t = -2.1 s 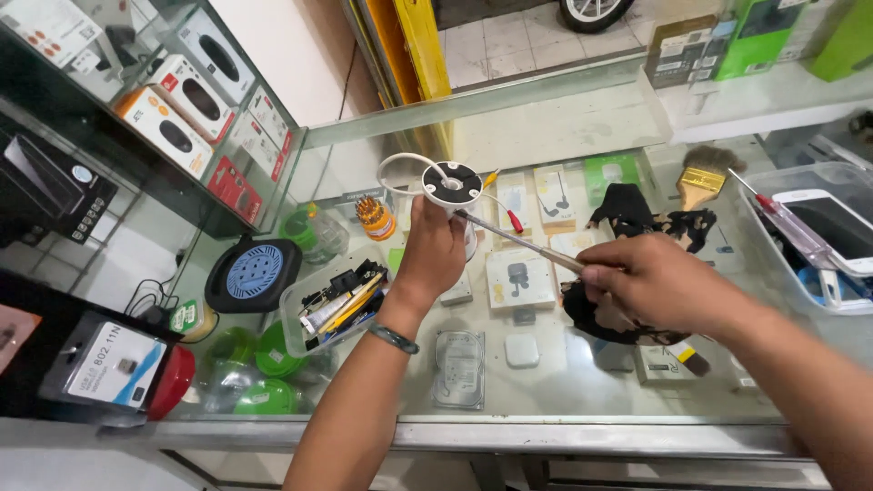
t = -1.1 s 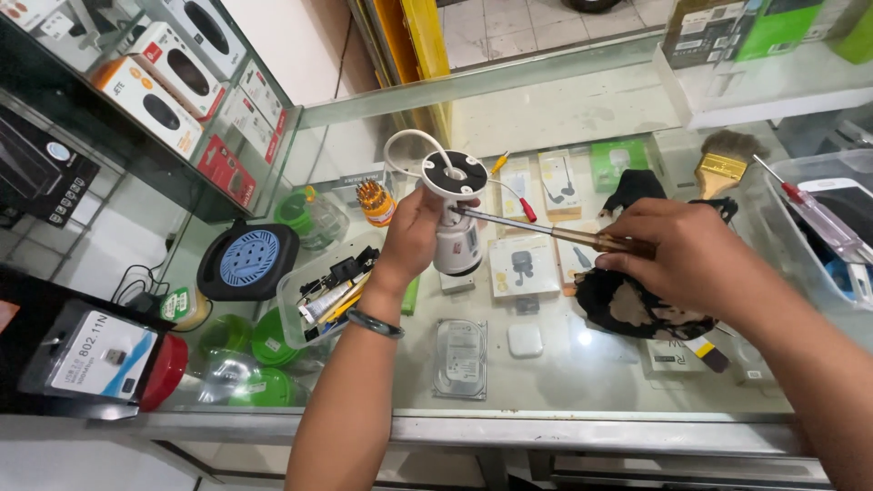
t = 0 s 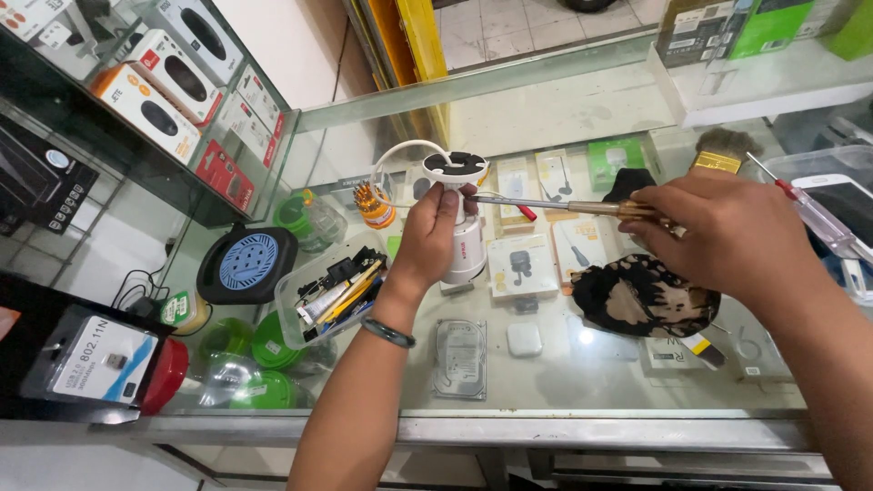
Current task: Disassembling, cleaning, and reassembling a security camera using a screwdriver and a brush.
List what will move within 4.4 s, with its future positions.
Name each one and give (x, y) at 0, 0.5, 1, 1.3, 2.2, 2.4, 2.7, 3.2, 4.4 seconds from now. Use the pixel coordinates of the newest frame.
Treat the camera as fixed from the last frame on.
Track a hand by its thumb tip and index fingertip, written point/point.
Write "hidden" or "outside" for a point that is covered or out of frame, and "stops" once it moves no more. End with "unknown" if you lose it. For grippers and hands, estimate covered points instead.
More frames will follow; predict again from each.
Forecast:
white security camera: (462, 229) (457, 235) (460, 237) (464, 236) (472, 233) (465, 233) (485, 230) (542, 235) (573, 252)
long screwdriver with amber handle: (600, 209) (589, 213) (599, 217) (599, 234) (614, 254) (616, 225) (612, 221) (574, 196) (574, 196)
left hand: (452, 191)/(473, 191) (448, 194)/(462, 213) (450, 197)/(464, 214) (455, 199)/(468, 214) (466, 206)/(473, 216) (450, 188)/(469, 195) (463, 183)/(485, 175) (499, 199)/(510, 178) (481, 222)/(488, 233)
right hand: (634, 224)/(639, 201) (623, 219)/(636, 206) (630, 228)/(642, 212) (624, 247)/(641, 259) (627, 261)/(649, 301) (629, 244)/(660, 263) (618, 236)/(647, 236) (541, 291)/(553, 207) (568, 295)/(585, 215)

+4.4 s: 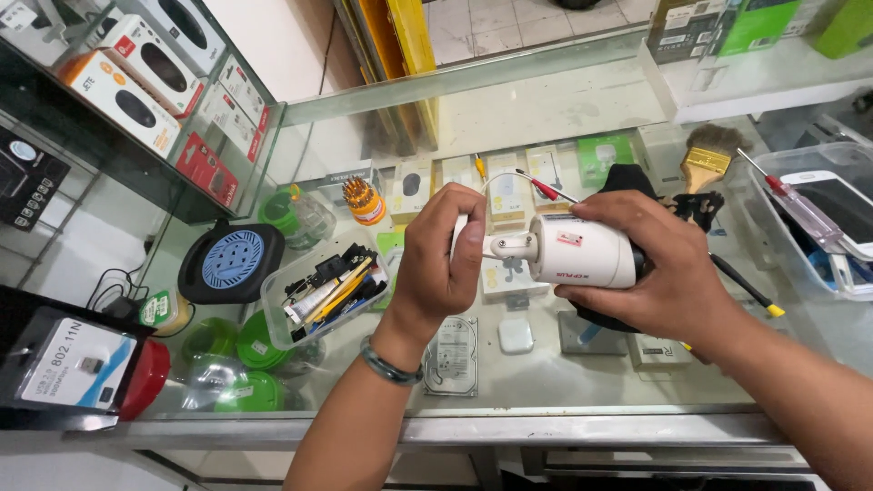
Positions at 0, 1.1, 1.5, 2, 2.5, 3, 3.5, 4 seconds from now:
white security camera: (566, 251) (645, 203) (651, 208) (661, 205) (649, 204) (501, 179) (481, 240) (492, 229)
long screwdriver with amber handle: (562, 195) (562, 195) (562, 195) (562, 195) (605, 218) (636, 235) (602, 218) (599, 171)
left hand: (473, 220)/(479, 232) (550, 237)/(536, 232) (547, 254)/(529, 243) (572, 283)/(547, 256) (553, 266)/(533, 246) (437, 196)/(425, 171) (455, 228)/(448, 175) (464, 226)/(424, 146)
right hand: (560, 295)/(577, 213) (584, 260)/(583, 204) (616, 273)/(594, 208) (638, 244)/(614, 211) (615, 257)/(602, 209) (642, 224)/(664, 228) (615, 229)/(631, 223) (593, 218)/(601, 212)

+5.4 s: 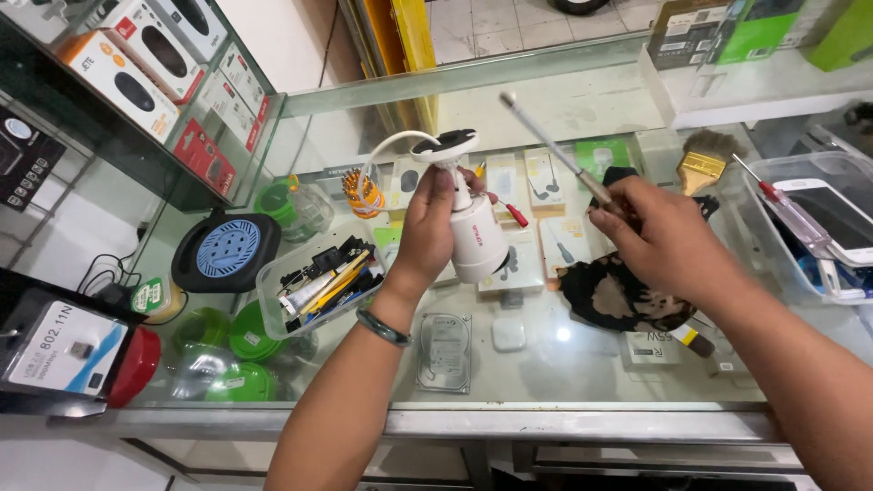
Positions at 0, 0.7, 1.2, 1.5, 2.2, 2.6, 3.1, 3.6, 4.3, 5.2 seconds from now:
white security camera: (471, 222) (446, 220) (422, 207) (448, 228) (489, 255) (494, 260) (518, 263) (516, 263) stops
long screwdriver with amber handle: (593, 188) (570, 227) (584, 250) (557, 267) stops
wooden paintbrush with red tip: (700, 166) (700, 166) (700, 166) (700, 166) (652, 155) (617, 156) (571, 222) (563, 237) (592, 220) (599, 224)
left hand: (446, 171)/(468, 178) (432, 170)/(451, 178) (393, 157)/(423, 160) (430, 168)/(460, 174) (484, 197)/(505, 207) (486, 197)/(524, 197) (499, 196)/(514, 210) (505, 198)/(547, 208) (492, 194)/(522, 189) (493, 197)/(526, 184)
right hand: (597, 217)/(612, 216) (582, 251)/(586, 227) (603, 267)/(600, 243) (657, 195)/(659, 176) (685, 204)/(653, 179) (630, 193)/(615, 182) (630, 227)/(622, 215) (595, 265)/(587, 242) (612, 223)/(605, 217) (626, 232)/(612, 217)

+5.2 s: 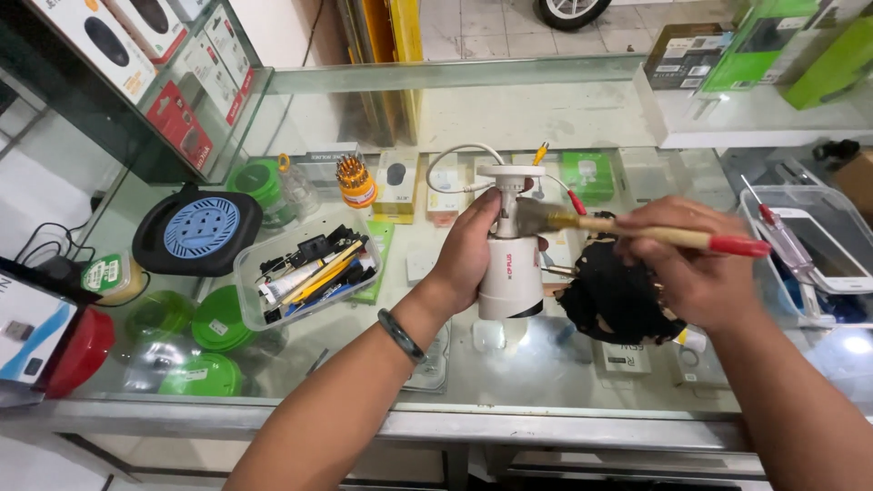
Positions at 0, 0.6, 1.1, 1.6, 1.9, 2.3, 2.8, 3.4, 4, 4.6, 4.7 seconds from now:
white security camera: (510, 259) (510, 260) (499, 250) (478, 236) (473, 233) (463, 224) (466, 223) (437, 218) stops
long screwdriver with amber handle: (559, 271) (559, 271) (559, 271) (559, 271) (572, 268) (610, 187) (703, 204) (573, 232) (564, 235) stops
wooden paintbrush with red tip: (628, 229) (621, 240) (679, 162) (641, 181) stops
black and beige patterned cloth: (614, 293) (614, 293) (614, 293) (614, 293) (621, 305) (628, 281) (585, 278) stops
left hand: (498, 195)/(531, 185) (501, 190)/(536, 202) (490, 186)/(509, 189) (474, 172)/(490, 182) (464, 182)/(486, 187) (442, 169)/(472, 158) (450, 170)/(476, 167) (437, 165)/(461, 159) (432, 164)/(456, 169) (436, 165)/(458, 180) (436, 166)/(458, 182)
right hand: (636, 240)/(621, 225) (628, 253)/(617, 229) (677, 172)/(677, 159) (591, 256)/(580, 235) (587, 283)/(586, 263) (612, 224)/(614, 217) (723, 218)/(702, 221) (598, 259)/(591, 237) (593, 254)/(589, 235) stops

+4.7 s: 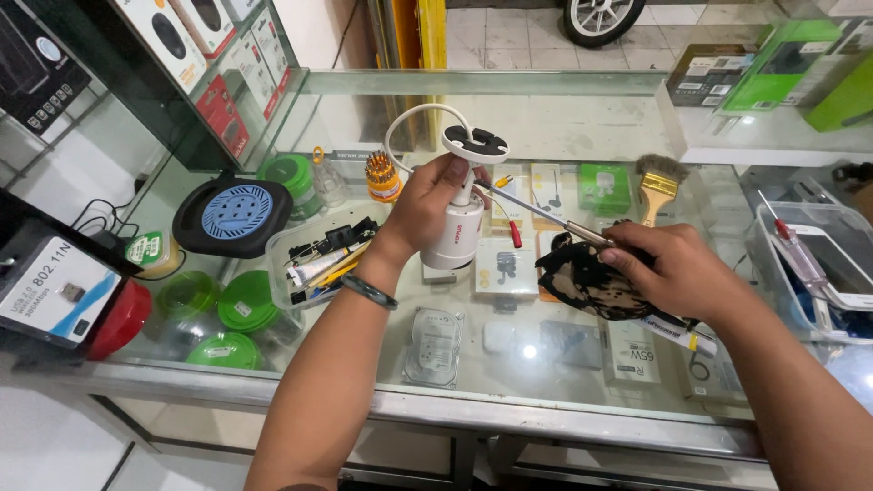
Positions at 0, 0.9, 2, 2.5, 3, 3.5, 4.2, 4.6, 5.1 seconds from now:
white security camera: (458, 213) (460, 214) (464, 217) (463, 224) (460, 225) (464, 229) (516, 234) (517, 233) (495, 222)
long screwdriver with amber handle: (584, 233) (584, 233) (603, 218) (602, 223) (592, 230) (620, 216) (648, 213) (624, 228) (644, 224)
left hand: (465, 160)/(484, 177) (472, 169)/(486, 179) (474, 164)/(476, 189) (481, 169)/(484, 208) (472, 166)/(477, 201) (473, 168)/(479, 211) (503, 177)/(527, 200) (514, 190)/(529, 177) (486, 165)/(503, 185)
right hand: (608, 256)/(603, 241) (611, 255)/(607, 238) (616, 245)/(637, 224) (633, 246)/(632, 228) (614, 255)/(613, 245) (655, 204)/(659, 238) (618, 227)/(636, 232) (600, 268)/(624, 234) (627, 259)/(643, 227)

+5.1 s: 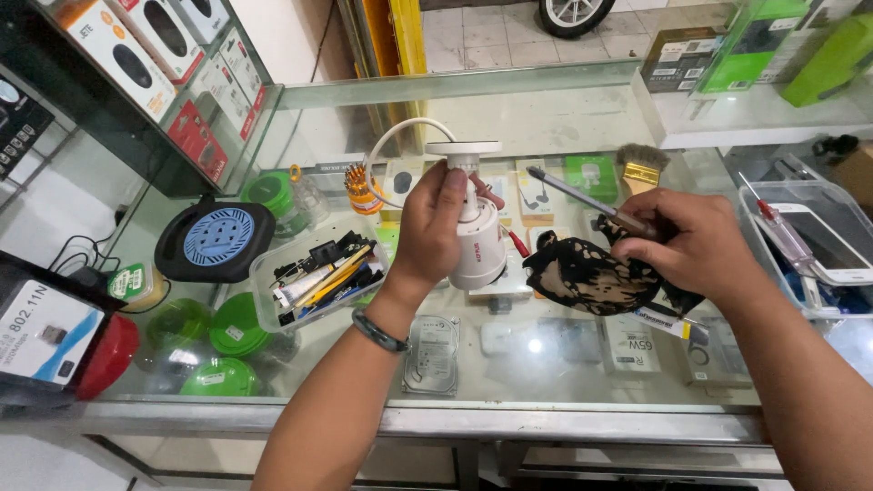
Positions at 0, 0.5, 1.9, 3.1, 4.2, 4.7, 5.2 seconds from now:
white security camera: (475, 229) (473, 227) (474, 226) (479, 232) (522, 246) (523, 252) (462, 215)
long screwdriver with amber handle: (625, 220) (600, 222) (613, 212) (607, 219) (540, 302) (552, 315) (610, 216)
left hand: (460, 173)/(480, 191) (465, 176)/(484, 168) (458, 206)/(489, 196) (472, 202)/(492, 205) (518, 216)/(500, 158) (498, 208)/(504, 153) (424, 159)/(427, 124)
right hand: (613, 254)/(627, 220) (608, 255)/(612, 220) (638, 228)/(658, 209) (643, 232)/(653, 218) (528, 308)/(538, 246) (540, 318)/(541, 248) (604, 250)/(622, 235)

